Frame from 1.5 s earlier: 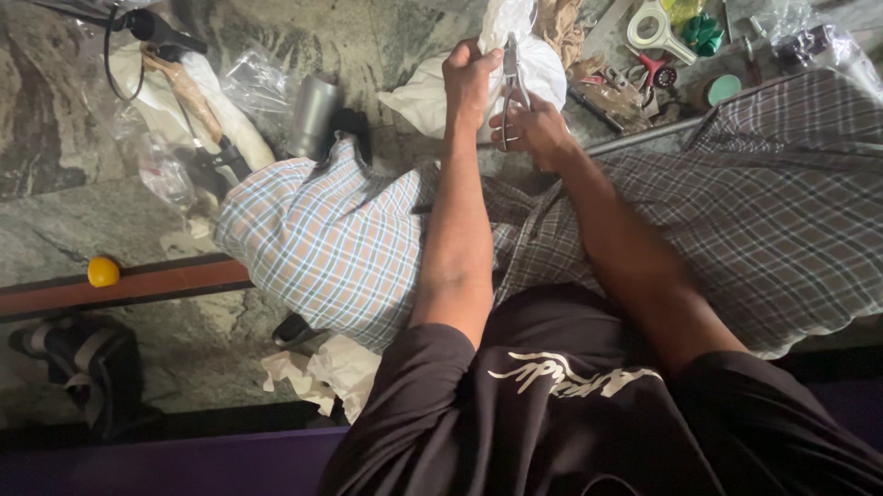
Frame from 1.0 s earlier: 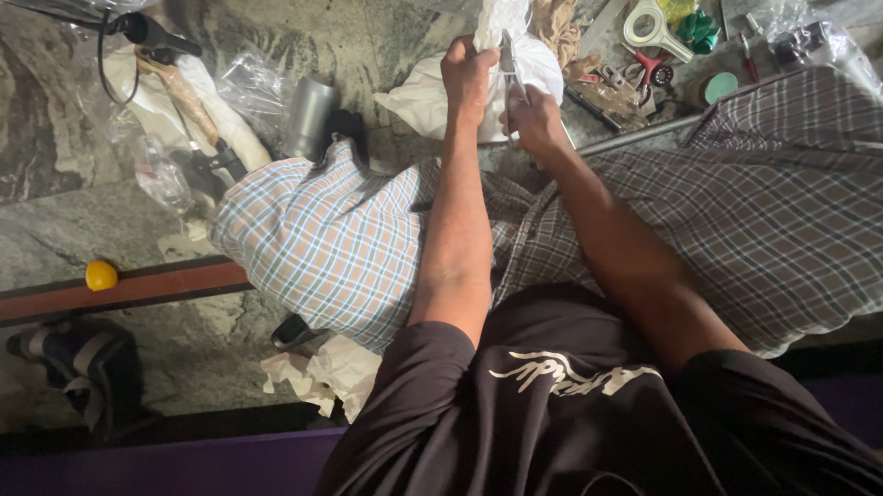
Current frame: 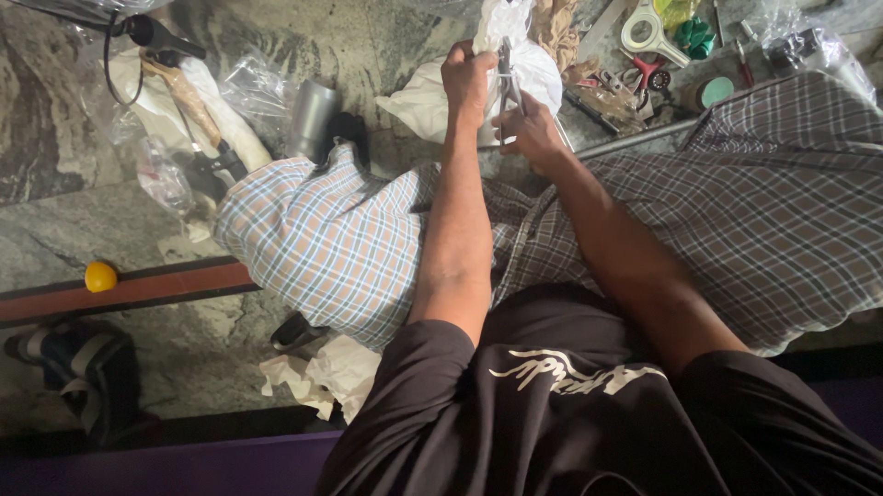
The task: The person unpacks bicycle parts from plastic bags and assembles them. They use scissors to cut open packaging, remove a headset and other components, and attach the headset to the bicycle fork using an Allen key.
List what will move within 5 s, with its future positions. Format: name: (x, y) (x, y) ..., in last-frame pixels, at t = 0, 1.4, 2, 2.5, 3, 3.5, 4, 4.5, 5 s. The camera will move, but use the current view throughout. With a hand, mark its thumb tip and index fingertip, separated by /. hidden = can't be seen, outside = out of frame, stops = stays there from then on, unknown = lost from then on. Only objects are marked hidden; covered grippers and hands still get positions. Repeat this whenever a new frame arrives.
metal scissors: (506, 85) (509, 129) (522, 120) (513, 106) (511, 102) (506, 104) (509, 106) (508, 163) (601, 71)
left hand: (492, 57)/(486, 45) (499, 40)/(491, 50) (496, 31)/(486, 47) (496, 35)/(488, 56) (495, 38)/(487, 47) (492, 39)/(484, 55) (494, 42)/(486, 54) (448, 29)/(446, 33) (437, 20)/(437, 22)
right hand: (505, 116)/(504, 92) (505, 136)/(507, 155) (515, 128)/(513, 137) (498, 154)/(500, 142) (500, 122)/(498, 119) (497, 132)/(494, 127) (497, 125)/(501, 128) (495, 196)/(496, 196) (575, 73)/(577, 86)

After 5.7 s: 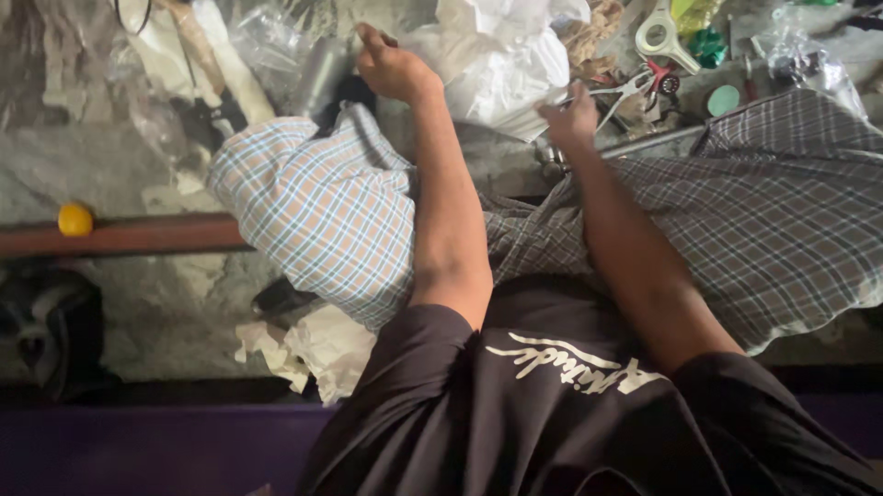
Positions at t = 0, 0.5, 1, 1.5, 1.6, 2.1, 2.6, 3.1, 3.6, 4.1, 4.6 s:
white woven sack: (494, 66) (500, 68) (500, 50) (498, 47) (497, 49) (506, 34) (525, 44) (542, 48) (518, 39) (328, 21) (14, 273)
left hand: (373, 33)/(388, 40) (434, 87)/(450, 113) (457, 28)/(479, 55) (459, 20)/(477, 41) (459, 16)/(479, 43) outside/(449, 5) outside (492, 34)/(482, 26) outside (143, 15)/outside (156, 167)/(153, 161)
right hand: (538, 107)/(569, 87) (544, 77)/(579, 56) (541, 64)/(542, 80) (542, 95)/(543, 84) (549, 91)/(548, 80) (596, 31)/(584, 28) (630, 7)/(620, 4) outside outside outside outside

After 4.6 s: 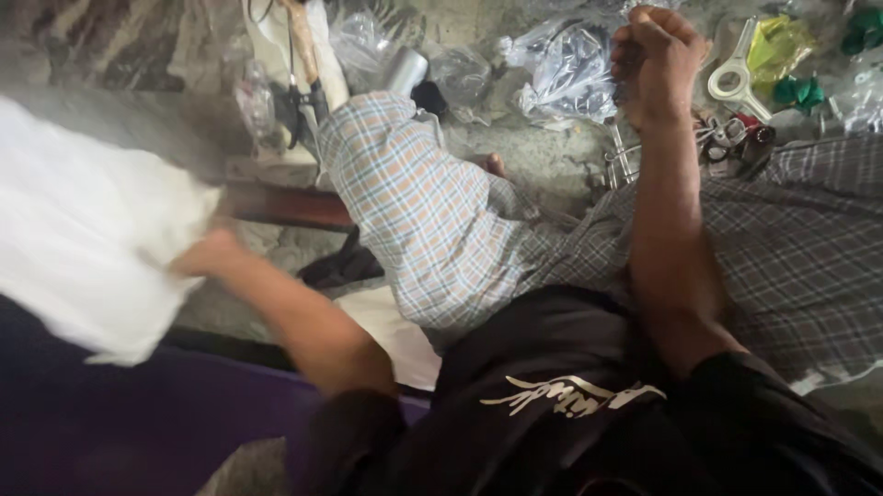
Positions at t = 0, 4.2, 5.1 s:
white woven sack: (94, 234) (235, 211) (235, 211)
plastic-wrapped round bicycle part: (462, 80) hidden (489, 100)
empty clear plastic bag: hidden (705, 110) (605, 123)
right hand: (633, 12)/(625, 17) (758, 79)/(728, 59) (648, 103)/(631, 115)

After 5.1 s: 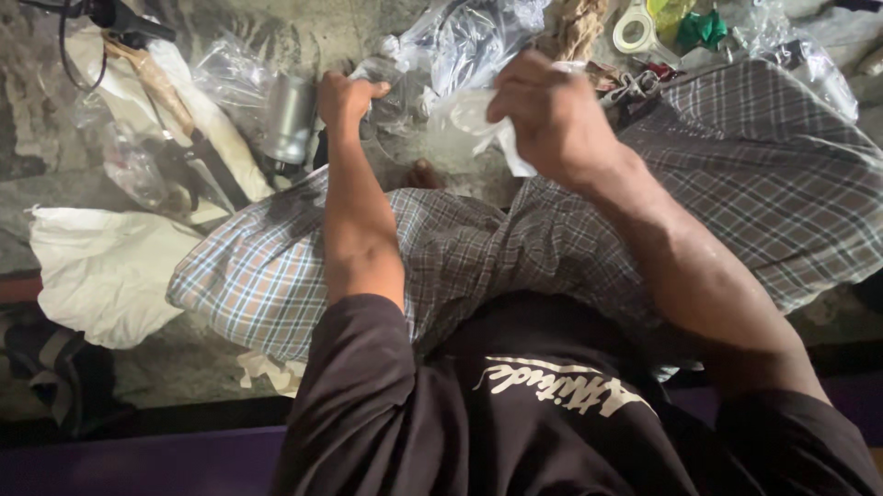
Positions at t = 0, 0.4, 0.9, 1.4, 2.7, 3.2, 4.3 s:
plastic-wrapped round bicycle part: (389, 88) (375, 77) (467, 44) (441, 42) (545, 119) (532, 88) outside
empty clear plastic bag: (483, 127) (516, 72) (471, 119) (520, 53) (547, 150) (528, 134) (503, 122)
left hand: (383, 86)/(339, 78) (379, 68)/(356, 57) (428, 39)/outside (412, 42)/(396, 25) (539, 106)/(530, 110) (496, 52)/(481, 82) (482, 38)/outside
right hand: (522, 97)/(507, 115) (559, 43)/(540, 49) outside outside unknown

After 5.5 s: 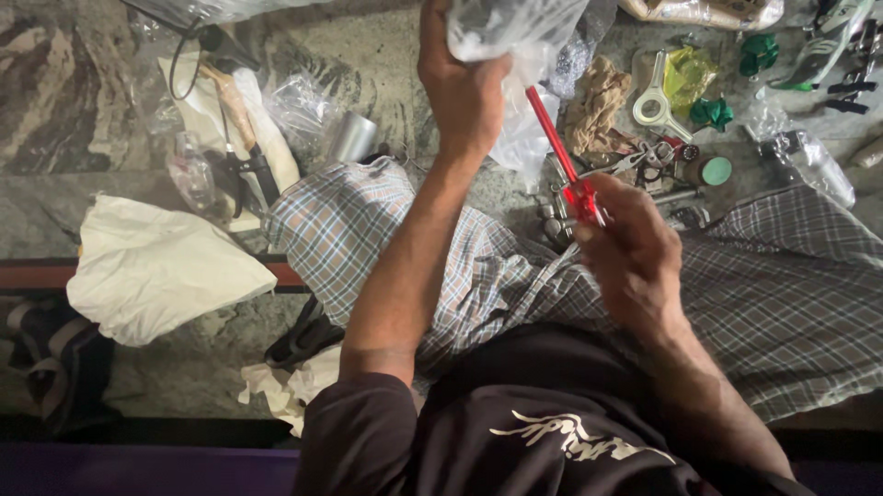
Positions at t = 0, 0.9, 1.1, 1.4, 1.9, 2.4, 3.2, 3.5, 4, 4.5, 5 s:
plastic-wrapped round bicycle part: (510, 25) (561, 34) (547, 31) (458, 9) (553, 71) (605, 163) (544, 135) (542, 124) (489, 103) (513, 118) (564, 77)
empty clear plastic bag: (524, 138) (523, 140) (527, 127) (523, 118) (535, 160) (548, 211) (539, 220) (540, 214) (532, 210) (529, 214) (523, 205)
red-handled screwdriver: (563, 158) (557, 143) (547, 125) (500, 169) (593, 182) stops
left hand: (503, 49)/(473, 2) (537, 74)/(528, 15) (520, 75)/(518, 21) (471, 25)/outside (540, 90)/(546, 45) (581, 162)/(615, 118) (513, 75)/(561, 73) (505, 55)/(553, 65) (471, 42)/(520, 52) (474, 39)/(532, 60) (526, 35)/(539, 27)
right hand: (583, 232)/(591, 190) (544, 100)/(555, 80) (534, 119)/(543, 83) (510, 210)/(506, 187) (617, 128)/(611, 117) (628, 96)/(644, 60) (606, 96)/(608, 102) (700, 58)/(700, 57) (792, 59)/(754, 81) (713, 54)/(709, 71) (575, 100)/(568, 80)

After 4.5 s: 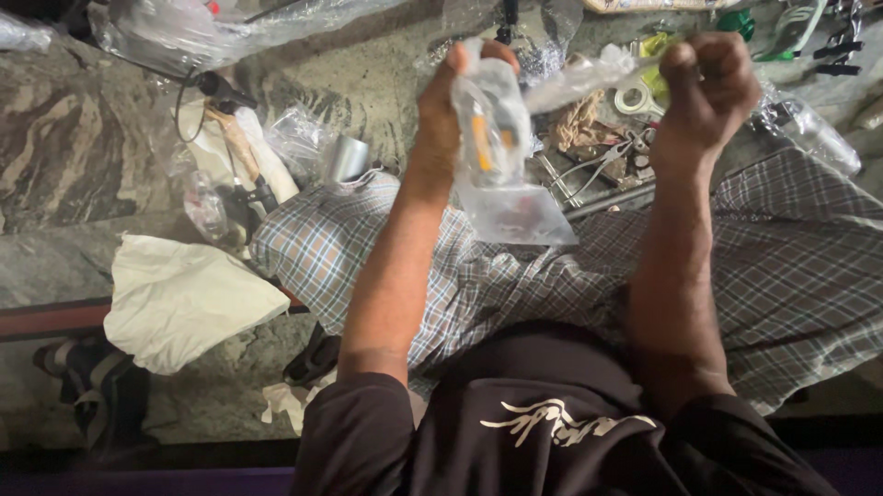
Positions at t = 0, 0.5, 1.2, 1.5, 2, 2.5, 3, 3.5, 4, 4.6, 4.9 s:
plastic-wrapped round bicycle part: (493, 121) (543, 80) (605, 95) (567, 131) (596, 84) (512, 178) (582, 41) (516, 216) (624, 41) (491, 220) (529, 207)
empty clear plastic bag: (516, 214) (513, 206) (541, 196) (369, 180) hidden hidden hidden hidden hidden hidden hidden
left hand: (445, 49)/(505, 65) (501, 42)/(516, 34) (576, 146)/(580, 114) (533, 106)/(527, 104) (512, 104)/(521, 93) (498, 96)/(512, 94) (506, 96)/(512, 105) (489, 91)/(492, 109) (466, 84)/(471, 98) (480, 108)/(492, 108) (468, 53)/(460, 52)
right hand: (683, 45)/(682, 62) (555, 100)/(547, 82) (634, 65)/(637, 54) (629, 107)/(626, 90) (625, 106)/(617, 104) (642, 116)/(625, 133) (621, 128)/(612, 136) (644, 139)/(635, 156) (646, 152)/(667, 152) (642, 138)/(621, 146) (683, 118)/(647, 121)

